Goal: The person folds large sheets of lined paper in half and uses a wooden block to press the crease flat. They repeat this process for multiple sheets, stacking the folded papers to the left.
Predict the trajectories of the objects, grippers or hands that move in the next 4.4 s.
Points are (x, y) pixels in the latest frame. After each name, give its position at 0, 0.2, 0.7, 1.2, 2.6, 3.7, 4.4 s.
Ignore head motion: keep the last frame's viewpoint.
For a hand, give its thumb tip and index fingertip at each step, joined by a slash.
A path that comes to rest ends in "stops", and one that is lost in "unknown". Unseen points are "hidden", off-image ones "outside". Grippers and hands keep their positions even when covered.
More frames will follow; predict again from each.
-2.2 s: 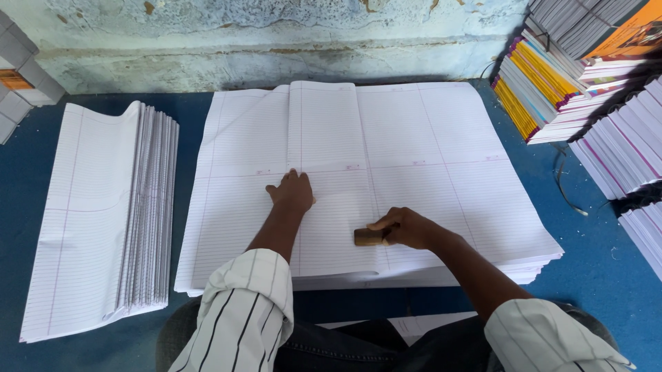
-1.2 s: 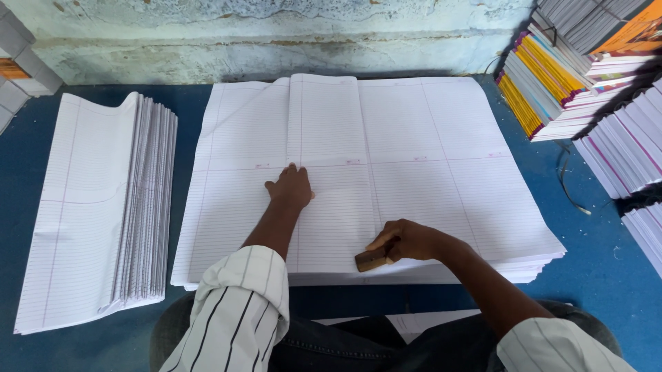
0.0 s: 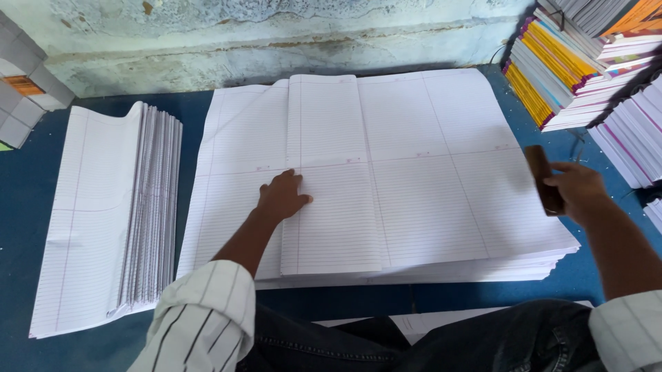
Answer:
brown wooden block: (544, 181) (575, 200) (576, 246) (570, 262) stops
left hand: (311, 200)/(297, 178) (306, 205)/(292, 182) (297, 213)/(279, 202) (298, 215)/(279, 205) (298, 204)/(289, 211) (303, 191)/(298, 203) (298, 200)/(297, 203)
right hand: (546, 177)/(550, 165) (578, 195)/(580, 183) (580, 244)/(589, 236) (598, 265)/(590, 243) (367, 214)/(385, 200) (368, 201)/(371, 193) (348, 204)/(363, 190)

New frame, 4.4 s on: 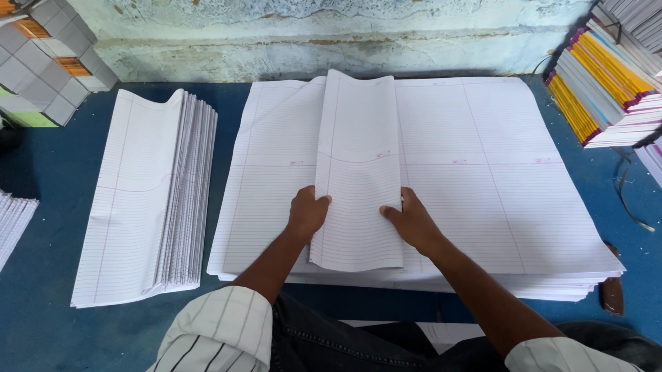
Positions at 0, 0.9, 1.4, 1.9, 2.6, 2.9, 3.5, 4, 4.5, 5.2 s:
folded lined paper sheets: (358, 163) (255, 115) (159, 121) (113, 159) (112, 184) (119, 186) (128, 188) (132, 189) (132, 190) (131, 195)
left hand: (328, 198)/(327, 201) (215, 153)/(219, 153) (121, 170)/(122, 171) (70, 205)/(72, 200) (74, 230)/(73, 224) (84, 230)/(65, 223) (91, 218)/(81, 210) (94, 217)/(83, 208) (87, 217)/(90, 220) (108, 202)/(77, 186)
right hand: (380, 206)/(394, 193) (276, 163)/(294, 143) (175, 175)/(197, 146) (119, 217)/(147, 184) (127, 237)/(151, 209) (132, 245)/(156, 209) (143, 240)/(168, 204) (148, 240)/(171, 202) (152, 241)/(174, 204) (168, 195)/(179, 172)

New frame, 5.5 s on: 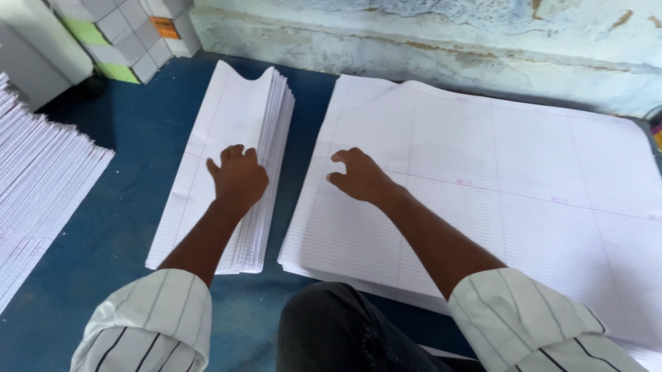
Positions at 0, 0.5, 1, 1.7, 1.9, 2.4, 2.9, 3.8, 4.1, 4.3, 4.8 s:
left hand: (257, 171)/(250, 159) (363, 202)/(356, 194) (429, 240)/(413, 223) (440, 248)/(429, 222) (440, 247)/(433, 228) (483, 267)/(482, 252) (582, 339)/(562, 291) (607, 351)/(597, 312) (609, 355)/(599, 313) (611, 354)/(598, 313) (635, 337)/(606, 319)
right hand: (331, 179)/(337, 161) (428, 201)/(430, 190) (496, 242)/(497, 229) (575, 274)/(574, 259) (596, 277)/(593, 267) (661, 296)/outside outside outside outside outside outside

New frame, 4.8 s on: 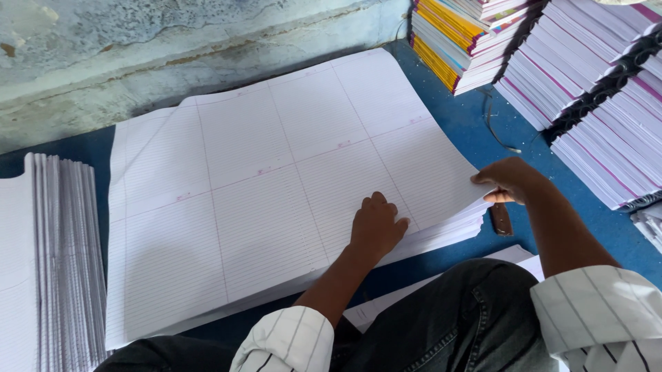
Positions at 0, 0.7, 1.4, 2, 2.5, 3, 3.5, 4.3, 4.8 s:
left hand: (407, 223)/(392, 219) (428, 189)/(414, 175) (411, 152)/(410, 152) (393, 131)/(395, 141) (388, 118)/(396, 127) (422, 118)/(392, 122) (421, 123)/(392, 122) (413, 132)/(409, 113) (427, 122)/(409, 120)
right hand: (474, 178)/(478, 182) (486, 192)/(495, 210) (469, 198)/(473, 202) (465, 217)/(468, 214) (471, 218)/(469, 214) stops

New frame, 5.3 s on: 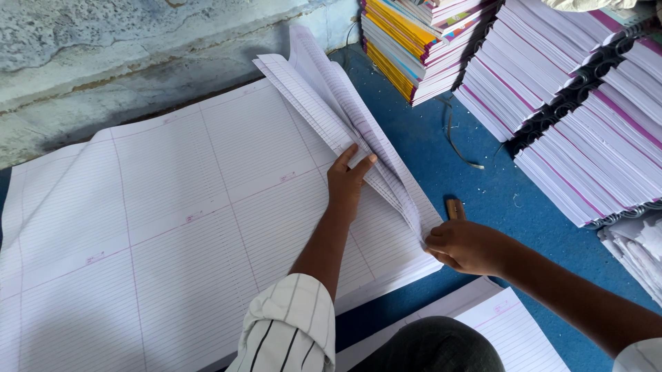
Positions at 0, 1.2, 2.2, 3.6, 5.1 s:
left hand: (374, 158)/(359, 149) (371, 162)/(360, 147) (380, 157)/(365, 151) (370, 161)/(371, 165) (364, 155)/(356, 147)
right hand: (436, 260)/(426, 250) (435, 259)/(430, 252) (434, 260)/(430, 252) (437, 249)/(465, 244) (408, 172)/(409, 167)

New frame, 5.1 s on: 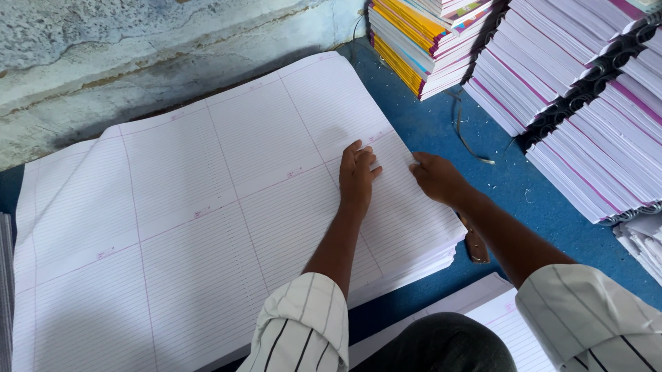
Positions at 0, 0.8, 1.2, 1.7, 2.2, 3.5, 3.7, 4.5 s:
bunch of large lined paper sheets: (238, 199) (237, 199) (239, 201) (240, 201) (237, 202) (266, 199) (257, 198) (218, 220)
left hand: (368, 150)/(361, 142) (365, 150)/(359, 145) (390, 186)/(390, 175) (389, 198)/(390, 185) (385, 192)/(385, 183) (262, 167)/(258, 177) (238, 187)/(234, 192) (157, 242)/(152, 246)
right hand: (412, 166)/(414, 162) (413, 163)/(415, 168) (414, 166)/(419, 173) (415, 166)/(420, 172) (408, 158)/(416, 165) (271, 200)/(301, 198) (273, 198)/(302, 198) (260, 228)/(279, 190)

